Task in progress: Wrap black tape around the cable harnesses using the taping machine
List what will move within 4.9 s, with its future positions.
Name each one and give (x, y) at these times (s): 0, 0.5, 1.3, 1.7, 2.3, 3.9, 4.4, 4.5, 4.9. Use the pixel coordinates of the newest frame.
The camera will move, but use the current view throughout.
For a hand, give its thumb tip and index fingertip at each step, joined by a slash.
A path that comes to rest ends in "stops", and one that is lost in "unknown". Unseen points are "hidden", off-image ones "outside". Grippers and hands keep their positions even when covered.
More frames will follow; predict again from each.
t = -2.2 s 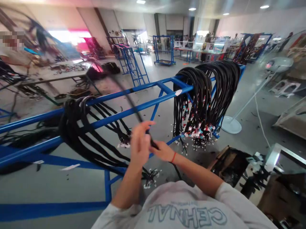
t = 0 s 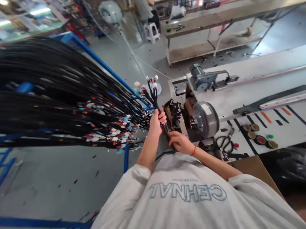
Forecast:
black cable harness with connectors: (164, 124) (181, 124) (193, 121) (192, 114) (188, 117) hidden (204, 111) (203, 111) (193, 118)
sliding clamp with long dark lever: (253, 107) (253, 107) (253, 107) (253, 107) (253, 107) (253, 107) (224, 116) (224, 115) (226, 114)
left hand: (158, 106)/(162, 112) (169, 137)/(166, 143) (192, 123)/(192, 124) (194, 116)/(192, 117) (189, 116)/(187, 118) unknown
right hand: (173, 143)/(168, 146) (200, 97)/(192, 101) (201, 134)/(204, 131) (213, 118)/(211, 127) unknown

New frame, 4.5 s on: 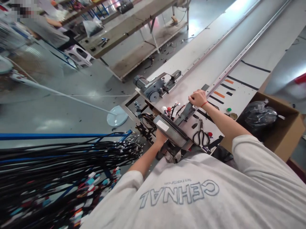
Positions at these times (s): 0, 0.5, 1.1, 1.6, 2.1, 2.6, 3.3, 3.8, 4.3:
black cable harness with connectors: (170, 116) (164, 129) (156, 147) (157, 148) (157, 149) (161, 144) (161, 143) (158, 149) (163, 145)
right hand: (189, 97)/(192, 101) (193, 102)/(191, 100) (217, 112)/(222, 110) (216, 110)/(221, 110) (206, 137)/(214, 134) (214, 131)/(227, 135) (216, 129)/(228, 134) stops

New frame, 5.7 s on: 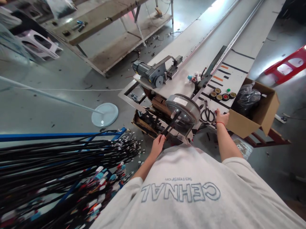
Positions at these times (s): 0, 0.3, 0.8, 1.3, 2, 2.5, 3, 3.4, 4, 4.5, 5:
black cable harness with connectors: (169, 126) (171, 124) (174, 122) (168, 130) (170, 127) (173, 124) (201, 89) (196, 96) (192, 91) (192, 91) (190, 93)
black scissors: (207, 113) (207, 113) (207, 113) (207, 113) (207, 113) (207, 113) (207, 113) (204, 112) (192, 134) (191, 127) (205, 113)
left hand: (164, 135)/(165, 140) (171, 127)/(172, 132) (173, 126)/(172, 132) (161, 149)/(160, 151) (167, 133)/(166, 139) (169, 126)/(170, 132) (170, 118)/(171, 122) (178, 124)/(173, 125) (167, 113)/(163, 111) (162, 114)/(158, 115) (164, 119)/(162, 118)
right hand: (217, 109)/(225, 113) (217, 109)/(226, 113) (217, 109)/(225, 113) (216, 110)/(225, 113) (216, 110)/(224, 114) (215, 108)/(221, 109) (170, 91)/(170, 91) (200, 116)/(201, 112) (187, 139)/(186, 141) (187, 126)/(193, 137) (205, 108)/(206, 108)

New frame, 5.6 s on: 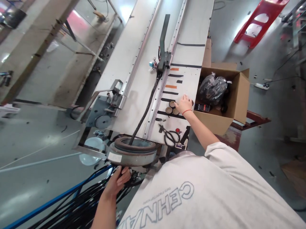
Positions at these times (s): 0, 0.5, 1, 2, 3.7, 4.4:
black cable harness with connectors: (142, 119) (144, 121) (147, 121) (140, 121) (152, 112) (151, 115)
left hand: (125, 164)/(123, 175) (132, 166)/(133, 164) (131, 164)/(137, 173) (122, 170)/(130, 165) (137, 164)/(143, 163) (136, 179)/(140, 180)
right hand: (175, 102)/(182, 96) (175, 102)/(183, 95) (176, 101)/(185, 94) (138, 156)/(136, 157) (182, 121)/(193, 120) unknown

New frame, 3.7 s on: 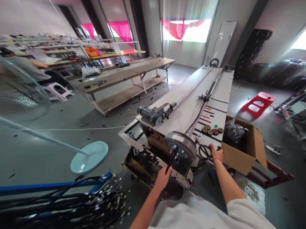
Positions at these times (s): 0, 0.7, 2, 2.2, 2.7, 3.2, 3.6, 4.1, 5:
black cable harness with connectors: (190, 129) (189, 130) (191, 128) (190, 127) (190, 126) (191, 126) (192, 124) (191, 125) (190, 122)
left hand: (171, 167)/(172, 170) (161, 187)/(160, 193) (169, 182)/(165, 190) (162, 191)/(159, 201) (165, 178)/(164, 185) (172, 165)/(172, 169) (165, 179)/(165, 183) (162, 178)/(163, 182) (171, 185)/(172, 189)

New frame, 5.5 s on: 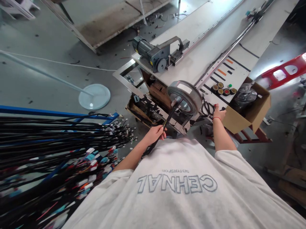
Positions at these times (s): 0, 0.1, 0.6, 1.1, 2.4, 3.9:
black cable harness with connectors: (206, 74) (205, 74) (208, 75) (209, 73) (220, 61) (220, 59)
left hand: (165, 127)/(166, 131) (164, 126)/(165, 130) (170, 116)/(171, 121) (170, 124)/(168, 129) (179, 104)/(177, 110) (170, 106)/(164, 114)
right hand: (217, 104)/(221, 110) (217, 104)/(221, 110) (217, 105)/(221, 110) (217, 105)/(221, 110) (178, 75)/(178, 84) (197, 105)/(195, 112)

